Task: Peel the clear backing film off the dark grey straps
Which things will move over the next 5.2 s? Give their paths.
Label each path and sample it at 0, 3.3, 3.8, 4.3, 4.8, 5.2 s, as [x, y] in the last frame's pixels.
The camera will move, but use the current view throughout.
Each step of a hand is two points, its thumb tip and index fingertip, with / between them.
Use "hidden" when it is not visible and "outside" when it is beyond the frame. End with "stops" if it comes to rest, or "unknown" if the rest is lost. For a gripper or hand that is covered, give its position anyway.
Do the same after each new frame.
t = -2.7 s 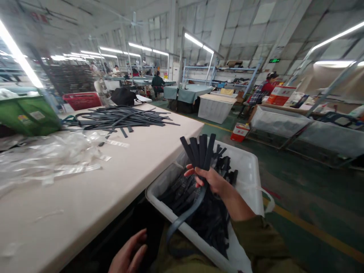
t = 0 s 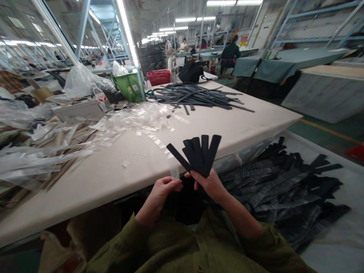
bunch of dark grey straps: [202, 159] hidden [254, 206] [258, 196] [262, 185] [266, 177]
dark grey strap: [181, 160] [188, 176] [194, 187] [183, 168] [183, 161] [218, 206]
left hand: [182, 180]/[181, 185] [212, 198]/[214, 201] [207, 198]/[212, 202] [191, 168]/[195, 170] [186, 149]/[188, 146] [212, 212]/[216, 213]

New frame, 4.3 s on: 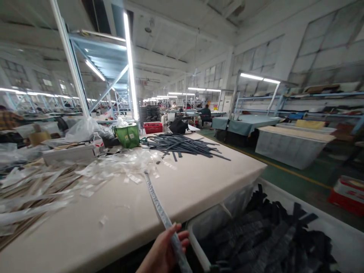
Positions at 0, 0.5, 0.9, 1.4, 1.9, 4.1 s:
bunch of dark grey straps: [241, 255] [241, 240] [241, 229] [251, 247] [342, 237] [291, 264]
dark grey strap: [168, 224] [168, 213] outside outside [260, 259] hidden
left hand: [176, 223]/[181, 226] [171, 199]/[174, 196] outside outside outside outside

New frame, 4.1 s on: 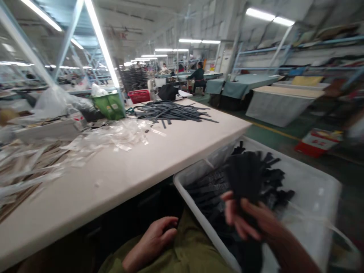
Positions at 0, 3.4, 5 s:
bunch of dark grey straps: [246, 188] [190, 169] [164, 159]
left hand: [174, 228]/[177, 218] [155, 165]/[157, 166] unknown
right hand: [212, 193]/[203, 196] [185, 173]/[180, 182] [160, 170]/[159, 164]

